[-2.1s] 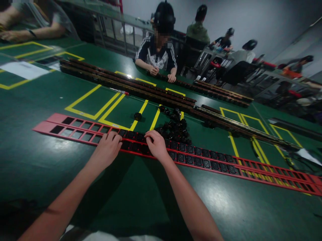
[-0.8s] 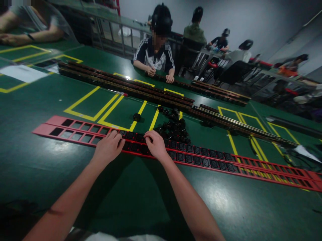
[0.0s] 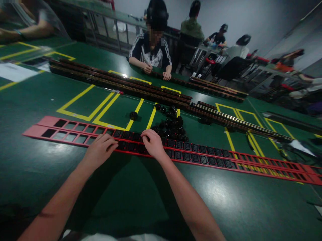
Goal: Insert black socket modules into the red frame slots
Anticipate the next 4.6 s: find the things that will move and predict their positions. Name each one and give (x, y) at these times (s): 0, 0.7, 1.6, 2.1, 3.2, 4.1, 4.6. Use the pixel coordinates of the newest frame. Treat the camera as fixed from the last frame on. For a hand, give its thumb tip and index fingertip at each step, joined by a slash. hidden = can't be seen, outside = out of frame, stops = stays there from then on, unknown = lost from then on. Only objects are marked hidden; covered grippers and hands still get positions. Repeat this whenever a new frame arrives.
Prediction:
black socket module: (133, 116) (133, 116) (133, 116) (133, 116) (128, 116) (108, 128) (106, 126)
left hand: (117, 143)/(117, 144) (110, 138)/(117, 135) (135, 140)/(137, 129) (136, 142)/(137, 130) (127, 118)/(130, 113) (112, 129)/(110, 124) (108, 127)/(109, 122)
right hand: (144, 136)/(141, 138) (144, 136)/(141, 138) (143, 150)/(141, 142) (224, 159)/(229, 159) (223, 154)/(228, 152) (224, 156)/(228, 153) (224, 157)/(229, 153)

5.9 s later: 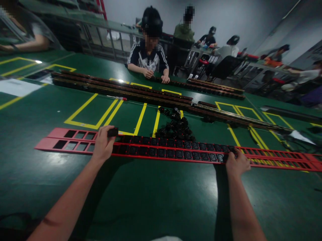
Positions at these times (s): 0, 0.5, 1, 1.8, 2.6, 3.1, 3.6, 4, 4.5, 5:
long red slotted frame: (189, 151) (189, 151) (189, 151) (186, 149) (172, 148) (151, 144) (146, 143) (147, 143) (136, 142) (106, 140)
black socket module: (113, 133) (115, 132) (118, 137) hidden hidden hidden hidden hidden (15, 112) (15, 112)
left hand: (114, 135)/(114, 127) (117, 134)/(117, 124) (118, 139)/(124, 132) (129, 145)/(128, 132) (100, 150)/(108, 133) (67, 137)/(73, 124) (84, 144)/(85, 122) (137, 153)/(142, 131) (137, 153)/(143, 130) (106, 150)/(116, 127)
right hand: (231, 152)/(234, 148) (231, 152)/(234, 148) (232, 152)/(235, 148) (228, 145)/(231, 147) unknown

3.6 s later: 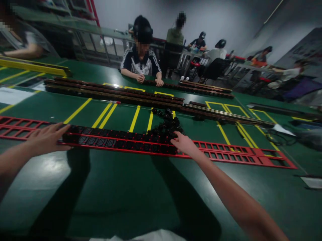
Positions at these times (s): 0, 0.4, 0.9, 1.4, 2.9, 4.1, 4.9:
long red slotted frame: (138, 142) (138, 142) (132, 142) (104, 140) stops
black socket module: hidden hidden hidden hidden (149, 133) (146, 136) (142, 140)
left hand: (78, 147)/(79, 126) (132, 153)/(135, 132) (131, 153)/(136, 131) (101, 151)/(110, 130) (127, 135)/(130, 131) (138, 139)/(138, 137) (137, 140)/(140, 137)
right hand: (172, 140)/(174, 134) (197, 152)/(191, 145) (191, 147)/(191, 148) (167, 148)/(170, 151) (153, 135)/(149, 129) (145, 139)/(143, 133) (142, 141)/(140, 137)

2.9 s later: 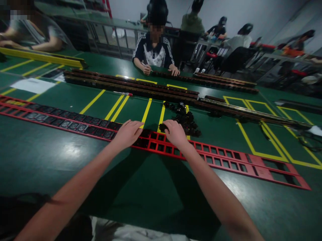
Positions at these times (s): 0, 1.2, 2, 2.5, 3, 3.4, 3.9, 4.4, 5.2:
black socket module: (163, 127) (160, 131) (155, 134) stops
left hand: (140, 128)/(144, 124) (151, 132)/(151, 131) (150, 133)/(153, 131) stops
right hand: (167, 130)/(163, 124) (159, 134)/(157, 127) (155, 136)/(153, 131) (155, 137)/(154, 133) (153, 140)/(154, 134) (154, 138)/(154, 134) (154, 138)/(154, 133) (154, 138)/(154, 134) (166, 130)/(168, 123)

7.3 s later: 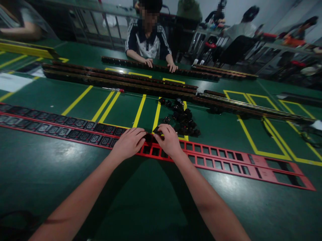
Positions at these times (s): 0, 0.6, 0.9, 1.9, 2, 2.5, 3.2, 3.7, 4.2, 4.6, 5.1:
black socket module: (158, 131) (158, 131) (157, 132) (157, 135) (157, 136) (156, 138) stops
black socket module: hidden hidden hidden hidden hidden hidden hidden hidden hidden (163, 127) (158, 132)
left hand: (144, 138)/(147, 134) (144, 140)/(150, 138) (142, 141)/(152, 139) (141, 140)/(150, 138) stops
right hand: (156, 134)/(157, 133) (157, 133)/(154, 126) (157, 133)/(153, 127) (152, 136)/(153, 130) (152, 137)/(153, 131) (152, 141)/(153, 136) (153, 139)/(154, 138) (163, 133)/(160, 132) (163, 135)/(160, 132) (163, 129)/(159, 123) (156, 132)/(154, 128)

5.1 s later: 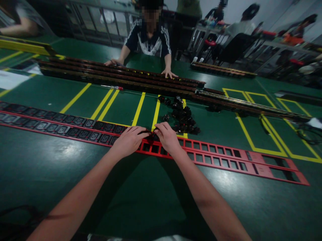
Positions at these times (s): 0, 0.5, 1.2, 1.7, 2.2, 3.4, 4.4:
black socket module: (157, 129) (158, 127) (159, 130) (160, 129) (153, 135) (146, 146) (145, 146)
left hand: (141, 137)/(150, 134) (141, 137)/(149, 134) (142, 137)/(149, 134) (147, 143)/(152, 134) (144, 144)/(152, 134) (142, 140)/(150, 132) (140, 138)/(149, 132)
right hand: (156, 129)/(153, 126) (158, 129)/(154, 124) (156, 131)/(155, 128) (158, 130)/(156, 126) (152, 136)/(149, 129) (145, 150)/(142, 146) (144, 152)/(143, 149)

